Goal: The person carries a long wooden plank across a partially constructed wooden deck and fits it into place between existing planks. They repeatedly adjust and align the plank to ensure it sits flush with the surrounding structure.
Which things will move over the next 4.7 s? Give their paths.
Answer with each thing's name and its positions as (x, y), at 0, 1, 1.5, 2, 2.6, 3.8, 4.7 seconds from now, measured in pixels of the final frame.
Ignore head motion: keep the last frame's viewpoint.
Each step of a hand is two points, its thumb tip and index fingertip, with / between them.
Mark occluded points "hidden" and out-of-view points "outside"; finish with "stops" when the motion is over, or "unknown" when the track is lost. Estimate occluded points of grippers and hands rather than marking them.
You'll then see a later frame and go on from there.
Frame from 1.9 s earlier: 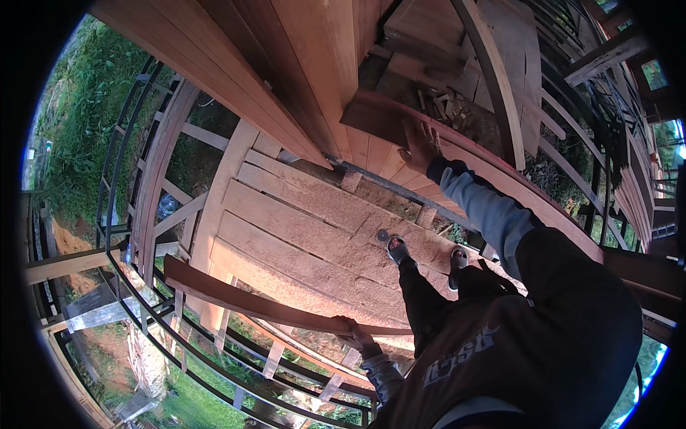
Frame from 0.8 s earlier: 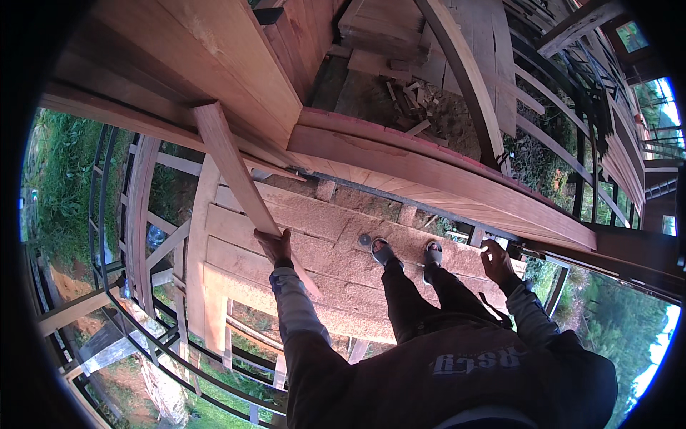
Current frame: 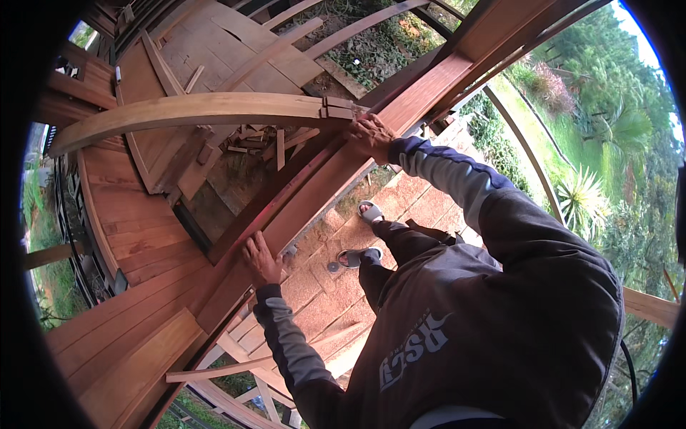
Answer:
reddish wooden plank: (318, 191) (378, 134) (380, 126) (387, 127) stops
left hand: (279, 257)/(257, 231) (365, 174)/(346, 143) (352, 173)/(343, 151) (354, 177)/(343, 148) (361, 172)/(340, 151) (358, 175)/(337, 157) (355, 178)/(343, 148)
right hand: (375, 154)/(351, 135) (431, 112)/(406, 90) (428, 111)/(407, 92) (430, 105)/(413, 90) (423, 101)/(413, 88) (426, 105)/(418, 94) (424, 105)/(407, 90)

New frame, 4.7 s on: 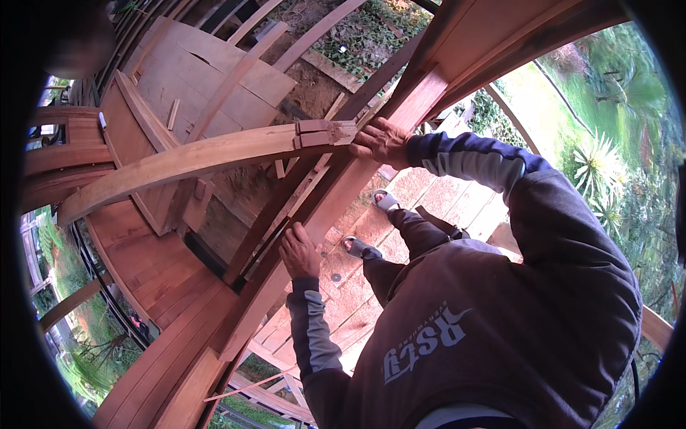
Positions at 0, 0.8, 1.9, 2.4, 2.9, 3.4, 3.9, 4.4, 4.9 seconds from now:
reddish wooden plank: (338, 196) (337, 195) (284, 263) (289, 246) (289, 242) (326, 183) (326, 187) stops
left hand: (318, 245)/(297, 226) (309, 247)/(298, 235) (311, 254)/(292, 233) (318, 237)/(302, 215) (314, 231)/(294, 207) (302, 240)/(283, 212) (302, 241)/(288, 213) (302, 239)/(289, 212) (308, 239)/(289, 211)
right hand: (381, 154)/(354, 146) (384, 156)/(358, 145) (399, 134)/(362, 120) (399, 144)/(366, 130) (388, 143)/(353, 132) (372, 151)/(338, 134) (374, 160)/(342, 140) (370, 167)/(343, 141) (369, 172)/(341, 142)

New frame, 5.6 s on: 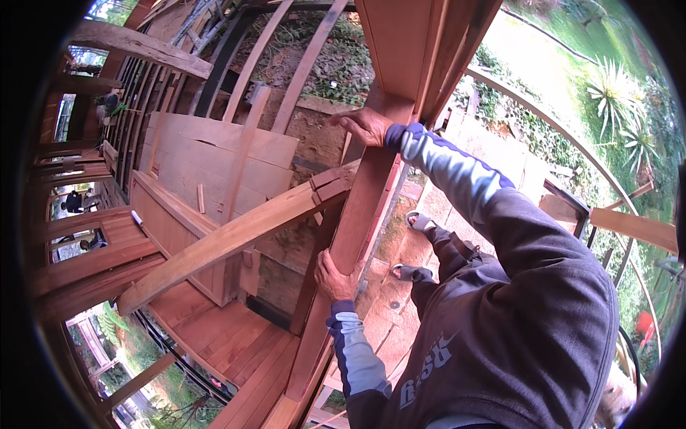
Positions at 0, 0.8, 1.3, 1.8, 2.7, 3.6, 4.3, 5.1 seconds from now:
reddish wooden plank: (357, 214) (360, 213) (357, 208) (358, 209) (330, 287) (324, 310) (325, 312) (329, 301)
left hand: (364, 261)/(326, 250) (359, 264)/(326, 249) (361, 262)/(326, 246) (364, 254)/(327, 245) (361, 253)/(326, 249) (357, 245)/(322, 249) (359, 260)/(327, 262) (379, 304)/(354, 308)
right hand: (340, 122)/(331, 123) (333, 137)/(352, 139) (332, 138)/(345, 139) (337, 134)/(351, 134) (358, 125)/(363, 118) (378, 199)/(344, 187) (379, 191)/(343, 184) (372, 134)/(357, 126)

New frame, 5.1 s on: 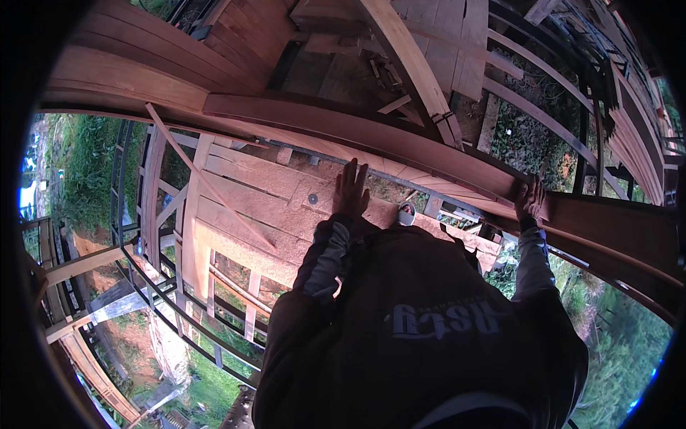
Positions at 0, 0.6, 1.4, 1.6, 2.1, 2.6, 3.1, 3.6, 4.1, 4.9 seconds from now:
reddish wooden plank: (204, 182) (204, 182) (204, 182) (204, 182) (204, 182) (178, 150) (174, 162) (161, 99) (236, 126) (295, 149)
reddish wooden plank: (394, 143) (416, 152) (386, 140) (372, 134) (332, 125) stops
left hand: (365, 192)/(363, 166) (335, 250)/(332, 246) (350, 222)/(347, 220) (344, 221)/(340, 216) (249, 188)/(238, 190) (212, 162)/(198, 162) (216, 173)/(197, 163) (230, 110)/(227, 97) (275, 127)/(281, 96) (298, 181)/(299, 144)
right hand: (525, 185)/(532, 173) (537, 197)/(544, 186) (533, 190)/(541, 184) (526, 195)/(536, 189) (455, 203)/(459, 195) (430, 244)/(433, 240) (406, 233)/(409, 230) (240, 181)/(251, 153) (264, 139)/(261, 136) (402, 115)/(372, 105)

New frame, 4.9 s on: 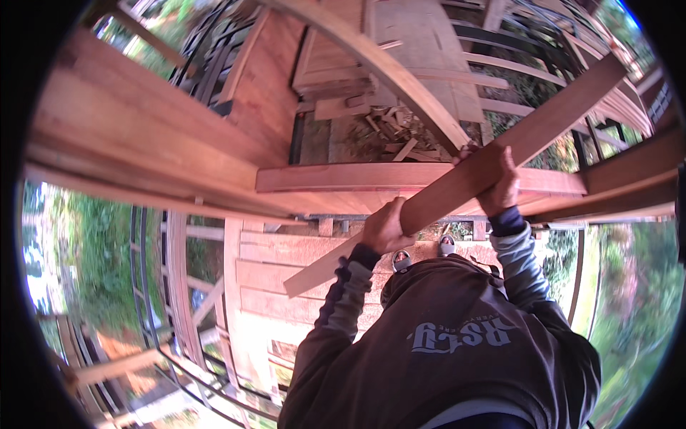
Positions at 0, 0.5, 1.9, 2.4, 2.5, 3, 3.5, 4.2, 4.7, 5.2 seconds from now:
reddish wooden plank: (456, 189) (463, 111) (400, 162) (377, 158) (364, 157) (358, 161) (360, 162) (357, 171) (395, 168) (402, 167)
left hand: (414, 232)/(405, 197) (481, 144)/(440, 127) (323, 162)/(322, 154) (341, 162)/(342, 158) (347, 157)/(347, 153) (352, 159)/(356, 158) (355, 158)/(358, 158) (358, 169)/(362, 170) (340, 168)/(343, 163) (341, 163)/(344, 159)
right hand: (511, 145)/(478, 145) (445, 83)/(492, 42) (453, 174)/(429, 134) (460, 178)/(438, 144) (466, 173)/(443, 141) (461, 172)/(437, 140) (462, 172)/(441, 141) (453, 171)/(435, 148) (462, 184)/(443, 152) (462, 180)/(445, 151)

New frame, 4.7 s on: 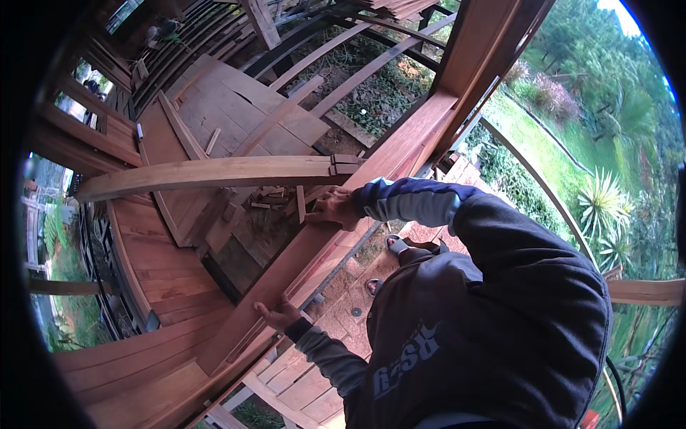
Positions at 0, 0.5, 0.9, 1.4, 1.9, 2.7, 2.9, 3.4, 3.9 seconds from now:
reddish wooden plank: (285, 270) (288, 266) (280, 272) (269, 282) stops
left hand: (254, 304)/(253, 295) (250, 301)/(250, 293) (231, 313)/(224, 326) (232, 293)/(219, 299) (261, 293)/(239, 298) (274, 299)/(243, 295) (274, 298)/(244, 295) (270, 299)/(244, 295) (270, 302)/(246, 296)
right hand: (345, 225)/(308, 217) (341, 225)/(306, 217) (343, 220)/(310, 214) (347, 212)/(311, 206) (349, 209)/(312, 205) (354, 209)/(316, 203) stops

